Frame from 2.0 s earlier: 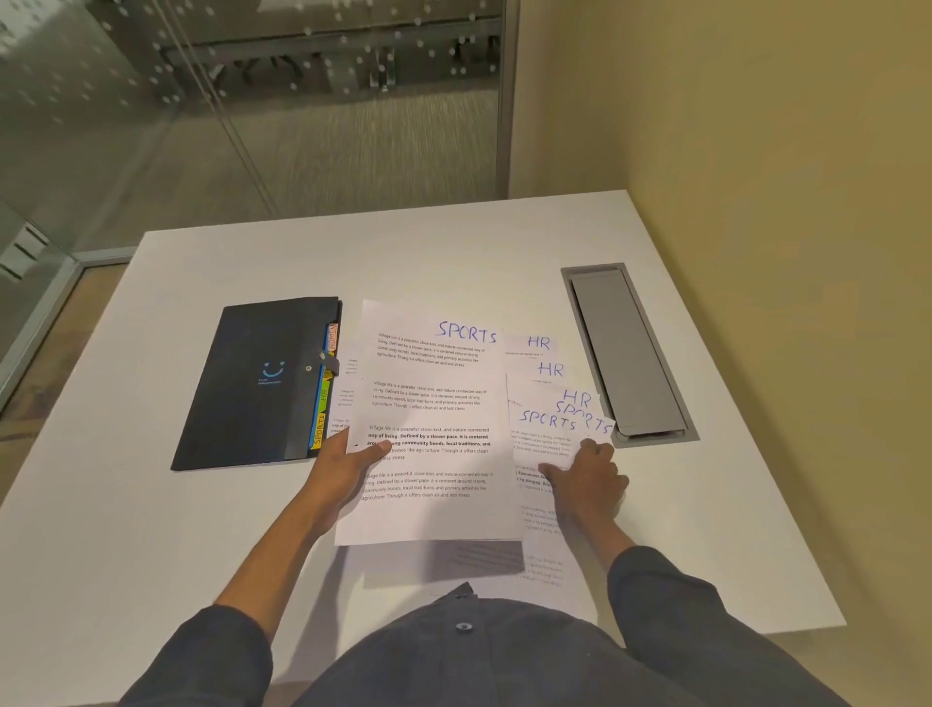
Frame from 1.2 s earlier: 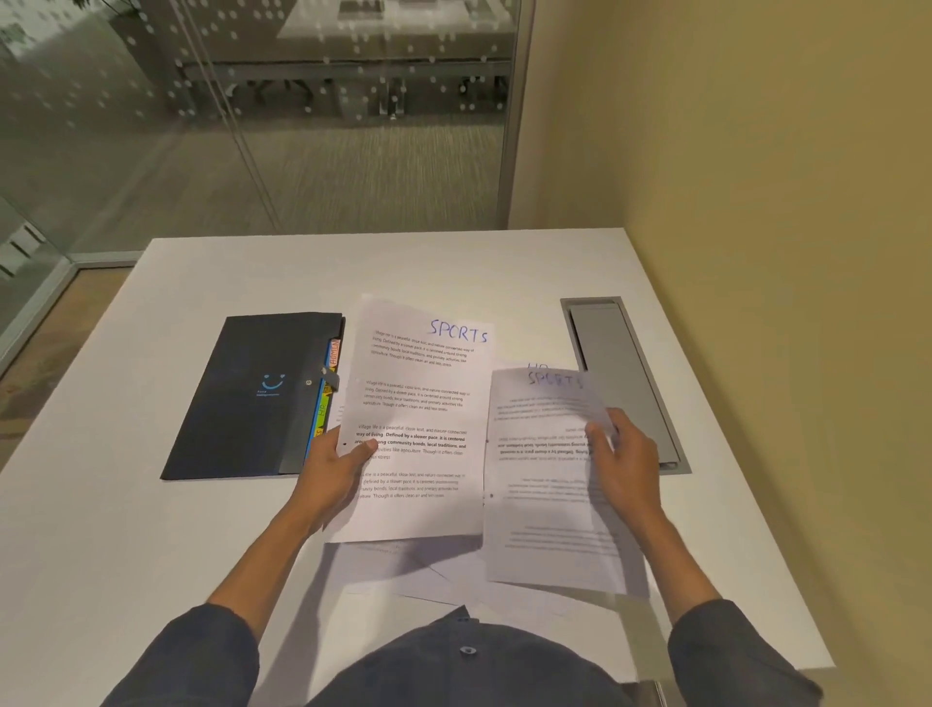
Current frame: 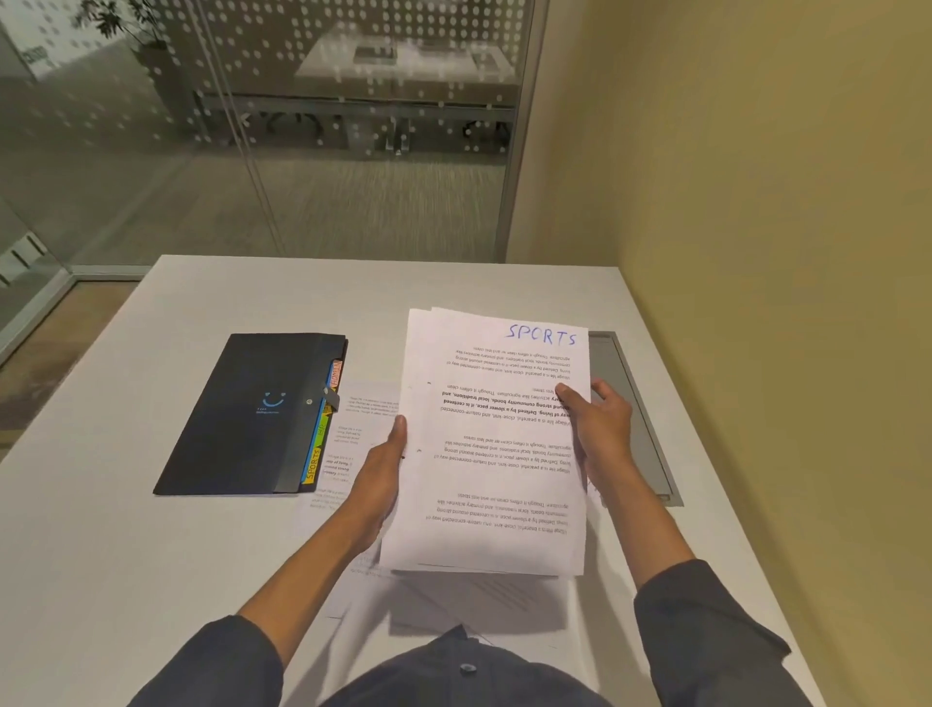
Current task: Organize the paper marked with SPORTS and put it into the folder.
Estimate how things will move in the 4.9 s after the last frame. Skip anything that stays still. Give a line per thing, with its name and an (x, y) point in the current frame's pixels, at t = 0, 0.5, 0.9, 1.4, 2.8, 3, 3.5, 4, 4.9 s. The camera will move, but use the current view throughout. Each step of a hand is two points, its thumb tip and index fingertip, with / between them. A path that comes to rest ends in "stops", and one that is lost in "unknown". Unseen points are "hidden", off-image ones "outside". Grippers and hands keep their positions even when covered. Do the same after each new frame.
stack of SPORTS papers: (485, 442) (476, 432) (463, 411) (464, 431) (466, 460) (462, 458) (474, 451) (447, 452) (427, 482)
sheet marked SPORTS: (498, 442) (476, 432) (463, 411) (464, 431) (466, 460) (462, 458) (474, 451) (447, 452) (427, 482)
sheet marked SPORTS: (490, 562) (490, 562) (490, 562) (490, 562) (490, 562) (490, 562) (518, 547) (541, 535) (520, 532)
left hand: (411, 420)/(435, 422) (426, 447)/(429, 431) (415, 419)/(423, 403) (423, 438)/(427, 423) (432, 465)/(430, 453) (426, 448)/(425, 436) (424, 457)/(426, 442) (398, 463)/(400, 448) (385, 478)/(384, 470)
right hand: (558, 390)/(567, 380) (526, 412)/(524, 400) (515, 414)/(514, 402) (499, 448)/(507, 427) (503, 470)/(507, 455) (511, 466)/(505, 462) (519, 443)/(520, 433) (575, 492)/(583, 503) (551, 514)/(579, 507)

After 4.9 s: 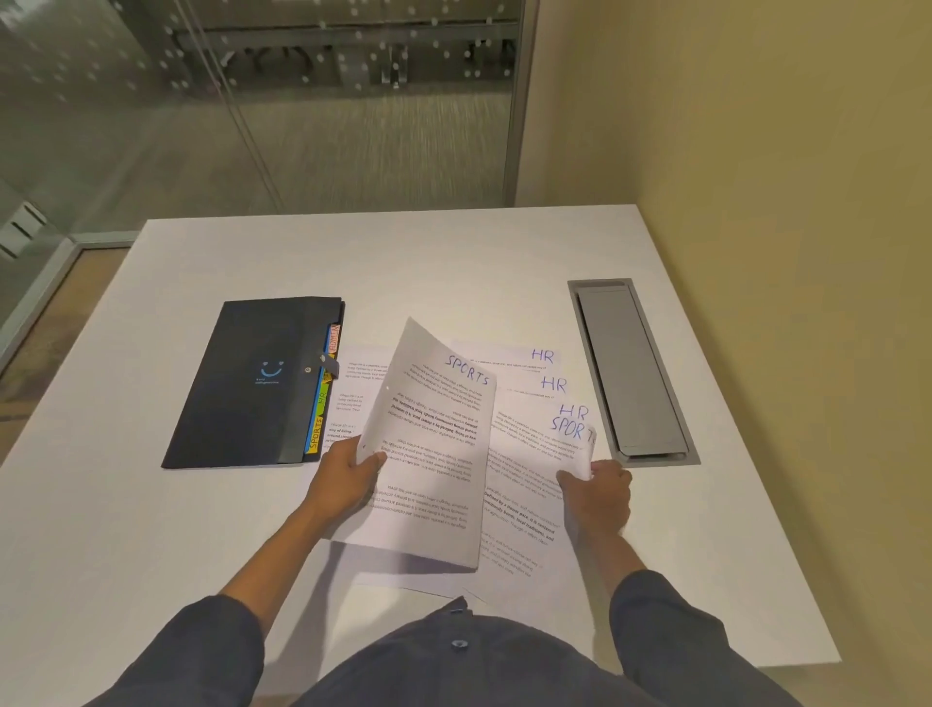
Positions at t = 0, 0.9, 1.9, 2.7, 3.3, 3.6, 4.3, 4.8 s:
stack of SPORTS papers: (427, 452) (403, 412) (430, 395) (478, 402) (470, 416) (474, 418) (465, 421) (436, 400)
sheet marked SPORTS: (427, 452) (403, 412) hidden hidden hidden hidden hidden hidden
sheet marked SPORTS: (527, 496) (548, 486) (512, 418) (481, 406) (467, 419) (471, 421) (463, 423) (433, 400)
left hand: (383, 450)/(383, 441) (359, 430)/(358, 420) (423, 413)/(427, 395) (427, 396)/(435, 385) (429, 402)/(431, 386) (436, 399)/(437, 381) (423, 424)/(427, 415) (380, 414)/(381, 396)
right hand: (559, 476)/(589, 468) (613, 436)/(604, 461) (588, 355)/(594, 356) (530, 369)/(531, 354) (511, 393)/(516, 382) (517, 394)/(524, 374) (510, 424)/(512, 413) (494, 372)/(490, 376)

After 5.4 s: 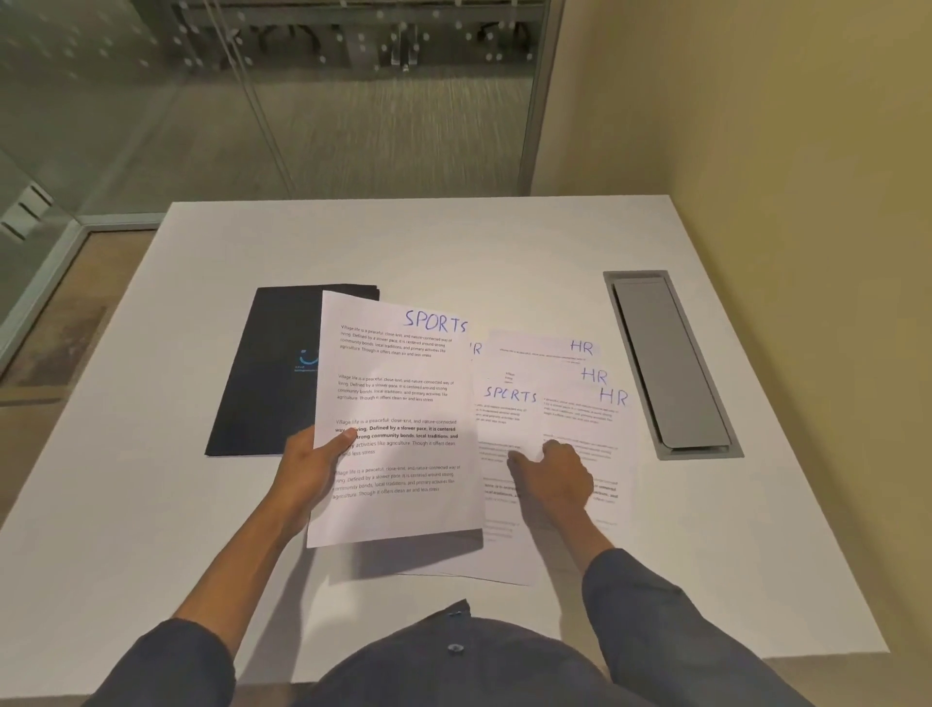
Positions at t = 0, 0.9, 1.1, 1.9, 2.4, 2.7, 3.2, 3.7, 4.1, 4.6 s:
stack of SPORTS papers: (398, 420) (362, 418) (377, 412) (542, 422) (584, 412) (575, 395) (560, 396) (547, 391) (554, 397) (558, 404)
sheet marked SPORTS: (398, 420) (362, 418) (377, 412) hidden hidden hidden hidden hidden hidden hidden
sheet marked SPORTS: (495, 474) (484, 460) (539, 435) (611, 415) (653, 417) (638, 401) (620, 408) (607, 407) (634, 416) (631, 420)
left hand: (351, 431)/(356, 415) (318, 426)/(321, 410) (334, 421)/(339, 405) (520, 420)/(533, 406) (523, 404)/(529, 377) (502, 402)/(505, 372) (489, 385)/(472, 357) (490, 381)/(490, 363) (508, 368)/(506, 353) (517, 387)/(517, 370)
right hand: (514, 454)/(542, 459) (555, 432)/(554, 425) (609, 409)/(608, 395) (633, 405)/(629, 387) (630, 401)/(630, 379) (608, 398)/(605, 378) (597, 397)/(595, 381) (587, 393)/(588, 378) (595, 378)/(602, 363) (603, 385)/(606, 368)

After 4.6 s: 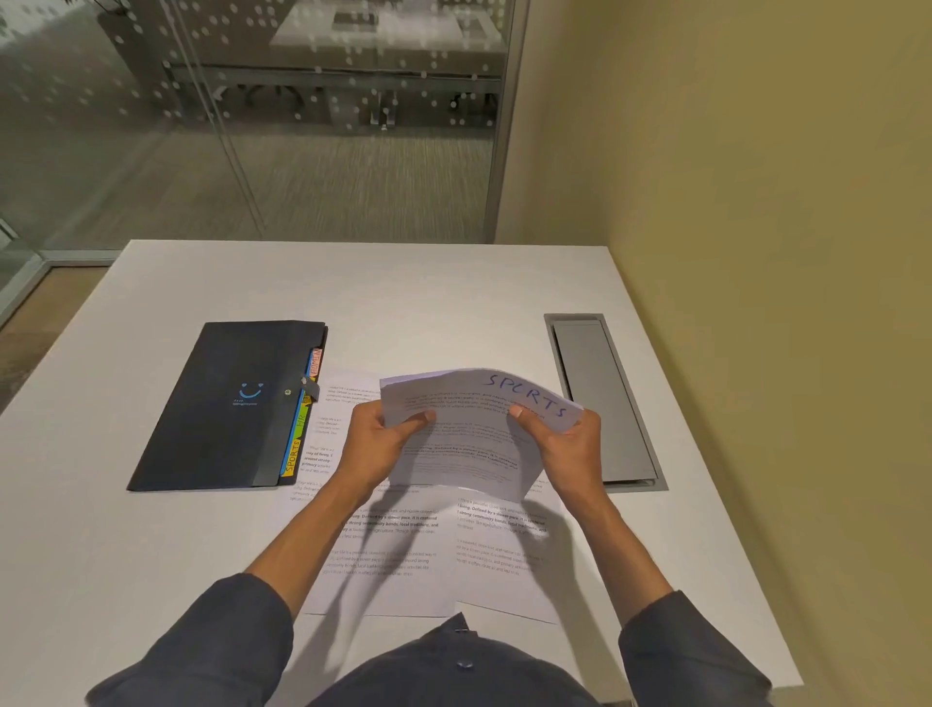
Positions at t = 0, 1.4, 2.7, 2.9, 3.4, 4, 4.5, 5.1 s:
stack of SPORTS papers: (470, 433) (468, 388) (465, 438) (476, 438) (495, 409) (495, 398) (438, 402) (392, 415)
sheet marked SPORTS: (470, 433) (468, 388) (465, 438) (476, 438) (495, 409) (495, 398) (438, 402) (392, 415)
left hand: (432, 417)/(431, 400) (369, 416)/(376, 392) (380, 426)/(388, 408) (401, 409)/(419, 413) (396, 367)/(371, 342) (427, 427)/(426, 397) (376, 446)/(375, 413) (277, 435)/(278, 440)
right hand: (512, 415)/(516, 399) (530, 428)/(532, 421) (545, 434)/(553, 421) (534, 428)/(529, 417) (545, 411)/(540, 407) (527, 406)/(525, 395) (474, 411)/(475, 400) (421, 429)/(423, 422)

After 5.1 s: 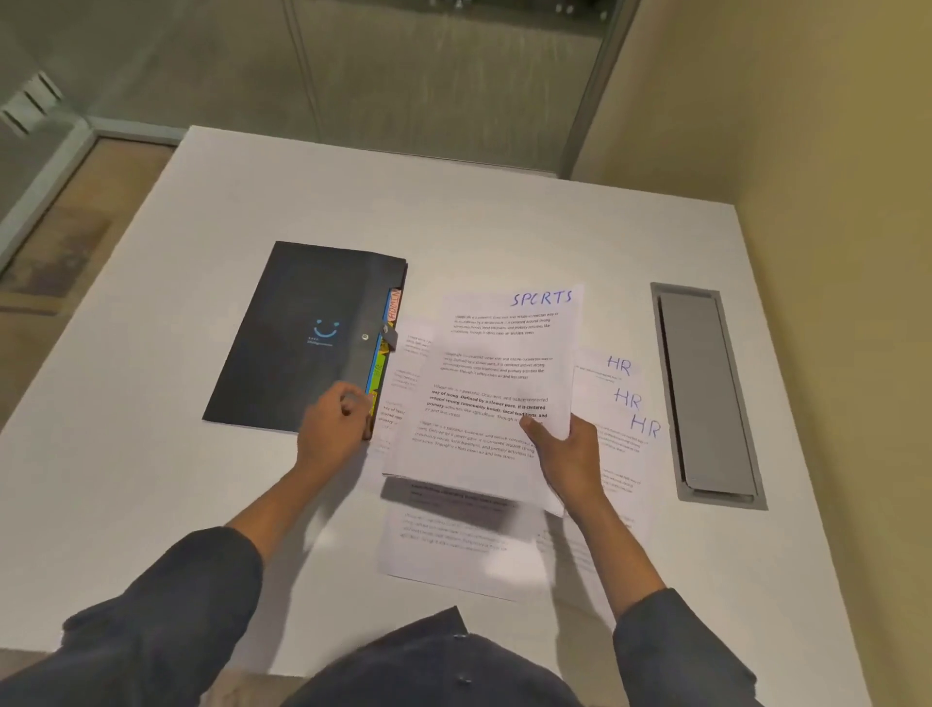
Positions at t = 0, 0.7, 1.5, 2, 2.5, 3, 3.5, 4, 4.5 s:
stack of SPORTS papers: (492, 394) (492, 388) (483, 390) (480, 391) (484, 389) (456, 374) (465, 380) (464, 383) (435, 367)
sheet marked SPORTS: (492, 394) (492, 388) (483, 390) (480, 391) (484, 389) (456, 374) (465, 380) (464, 383) (435, 367)
black smiley folder with colored tabs: (312, 337) (309, 335) (295, 341) (293, 341) (293, 340) (289, 339) (294, 345) (292, 346) (303, 341)
left hand: (363, 394)/(363, 399) (385, 369)/(332, 319) (338, 363)/(326, 369) (352, 387)/(335, 356) (331, 367)/(337, 320) (315, 346)/(314, 345) (348, 410)/(333, 342) (330, 393)/(331, 348) (327, 366)/(338, 315)
right hand: (525, 417)/(525, 407) (525, 410)/(526, 398) (515, 410)/(515, 400) (514, 412)/(513, 402) (516, 411)/(516, 402) (492, 388)/(493, 378) (504, 397)/(505, 388) (503, 399)/(503, 389) (472, 380)/(475, 371)

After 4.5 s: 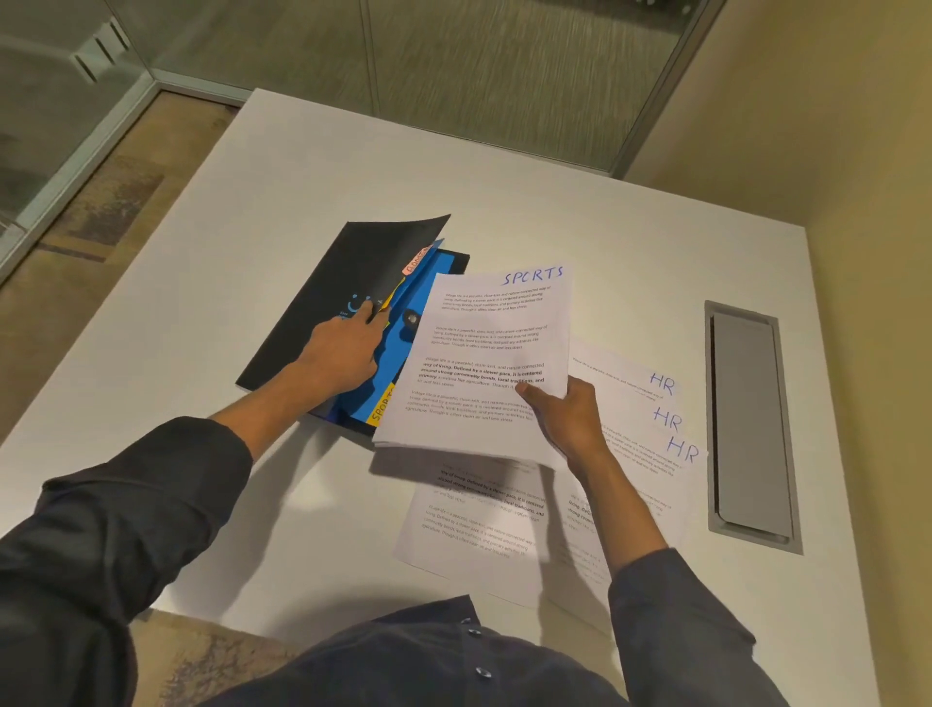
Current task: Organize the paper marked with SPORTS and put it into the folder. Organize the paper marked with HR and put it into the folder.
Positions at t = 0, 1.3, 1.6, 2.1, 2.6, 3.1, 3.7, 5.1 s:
stack of SPORTS papers: (481, 364) (476, 324) (470, 329) hidden hidden hidden hidden hidden
black smiley folder with colored tabs: (349, 321) (426, 338) (428, 340) (375, 320) (354, 314) stops
sheet marked HR: (486, 496) (486, 496) (486, 496) (486, 496) (486, 496) (572, 539) (678, 577) (776, 596)
left hand: (372, 350)/(388, 299) (458, 365)/(458, 322) (458, 368)/(461, 324) (415, 353)/(416, 313) (457, 403)/(438, 350) (526, 517)/(498, 447) (599, 533)/(575, 466) (584, 509)/(551, 445)
right hand: (518, 383)/(520, 374) (449, 360)/(457, 355) (447, 378)/(447, 378) (508, 415)/(511, 401) (550, 505)/(567, 481) (617, 535)/(633, 540) (625, 525)/(641, 519) (712, 521)/(698, 514)

